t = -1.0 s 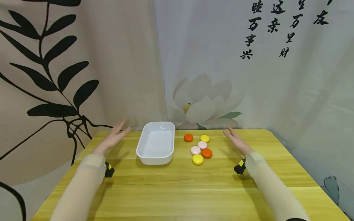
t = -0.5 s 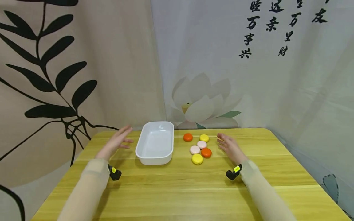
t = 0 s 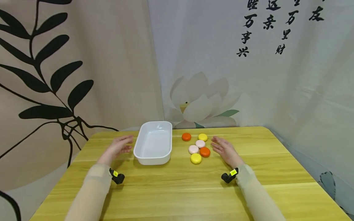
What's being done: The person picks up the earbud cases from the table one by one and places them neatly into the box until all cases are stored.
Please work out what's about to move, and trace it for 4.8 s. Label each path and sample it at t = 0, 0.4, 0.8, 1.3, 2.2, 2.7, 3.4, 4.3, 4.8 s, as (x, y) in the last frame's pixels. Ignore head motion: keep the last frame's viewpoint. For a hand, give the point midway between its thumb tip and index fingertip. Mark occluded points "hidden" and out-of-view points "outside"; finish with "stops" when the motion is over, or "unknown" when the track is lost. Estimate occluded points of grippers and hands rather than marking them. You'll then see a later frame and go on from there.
orange round earbud case: (205, 152) (205, 152) (205, 152) (205, 152) (205, 151) (206, 151) (207, 149) (210, 144) (211, 140)
left hand: (130, 137) (133, 140) (134, 141) stops
right hand: (212, 138) (206, 144) (204, 147) (201, 149) (200, 149) (200, 149) (202, 147) (205, 143) (206, 139)

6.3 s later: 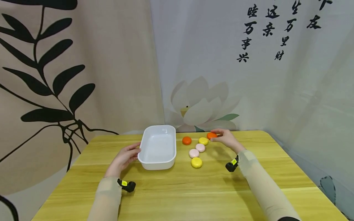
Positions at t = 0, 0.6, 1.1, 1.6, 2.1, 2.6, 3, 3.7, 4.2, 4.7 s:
orange round earbud case: (212, 136) (208, 133) (207, 129) (205, 127) (201, 125) (196, 124) (192, 124) (186, 125) (183, 124) (177, 125)
right hand: (207, 135) (204, 132) (202, 128) (200, 126) (196, 124) (191, 123) (187, 124) (182, 124) (178, 124) (173, 125)

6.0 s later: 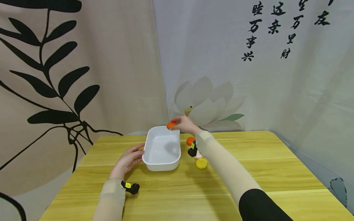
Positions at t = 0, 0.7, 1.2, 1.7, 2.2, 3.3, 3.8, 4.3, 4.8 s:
orange round earbud case: (171, 126) (169, 126) (166, 127) (163, 127) (162, 131) (161, 148) stops
right hand: (167, 125) (164, 126) (162, 127) (159, 126) (158, 131) (158, 131) (165, 122) (185, 129) (199, 144)

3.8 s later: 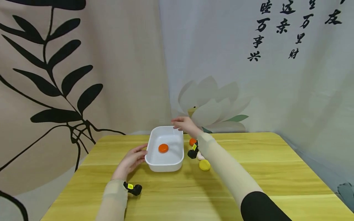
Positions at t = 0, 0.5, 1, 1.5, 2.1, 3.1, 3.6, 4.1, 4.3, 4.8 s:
yellow round earbud case: (205, 165) (205, 165) (205, 165) (205, 165) (206, 165) (205, 164) (207, 158) (208, 150) (209, 148) (207, 143)
right hand: (169, 122) (188, 130) (202, 146) (202, 155) (200, 165) (199, 164) (201, 157) (202, 150) (203, 148) (201, 143)

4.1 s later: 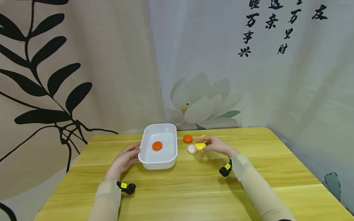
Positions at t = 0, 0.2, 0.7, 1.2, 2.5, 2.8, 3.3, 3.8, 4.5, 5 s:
yellow round earbud case: (200, 146) (201, 144) (199, 140) (200, 136) (204, 126) (204, 124) (203, 122) (199, 120) (193, 118) (190, 117)
right hand: (196, 146) (196, 144) (194, 140) (195, 136) (200, 125) (199, 124) (198, 121) (194, 120) (188, 118) (184, 117)

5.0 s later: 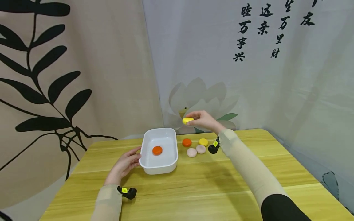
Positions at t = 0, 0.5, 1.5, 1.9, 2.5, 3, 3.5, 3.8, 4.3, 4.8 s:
yellow round earbud case: (188, 120) (183, 123) (175, 123) (171, 124) (169, 123) (166, 124) (163, 122) (160, 125) (158, 127) (159, 131)
right hand: (183, 121) (178, 123) (170, 124) (166, 125) (164, 124) (161, 124) (159, 123) (155, 125) (154, 127) (154, 131)

